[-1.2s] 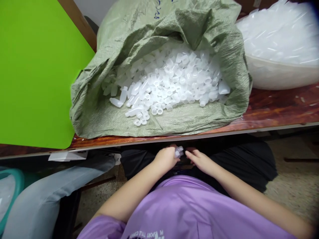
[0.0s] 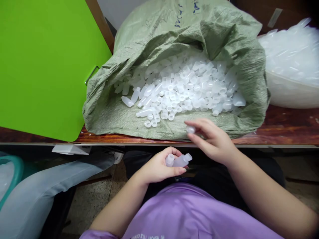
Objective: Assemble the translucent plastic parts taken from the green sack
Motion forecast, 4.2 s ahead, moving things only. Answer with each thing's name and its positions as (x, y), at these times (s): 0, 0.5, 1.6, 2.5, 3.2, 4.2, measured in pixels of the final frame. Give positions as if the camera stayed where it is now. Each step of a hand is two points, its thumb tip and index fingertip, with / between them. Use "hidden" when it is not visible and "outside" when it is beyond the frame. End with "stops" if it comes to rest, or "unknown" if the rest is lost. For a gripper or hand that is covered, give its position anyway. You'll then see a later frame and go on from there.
bunch of translucent plastic parts: (177, 160) (182, 171) (179, 175) (181, 165) (177, 157) (191, 177)
small translucent plastic cap: (190, 129) (200, 176) (193, 179) (191, 165) hidden hidden
left hand: (186, 171)/(182, 158) (188, 181)/(190, 176) (188, 177)/(188, 181) (187, 175)/(185, 168) (182, 166)/(177, 155) (194, 195)/(202, 172)
right hand: (189, 136)/(184, 125) (206, 180)/(193, 176) (206, 186)/(193, 179) (189, 166)/(187, 167) (228, 107)/(223, 108) (205, 183)/(197, 177)

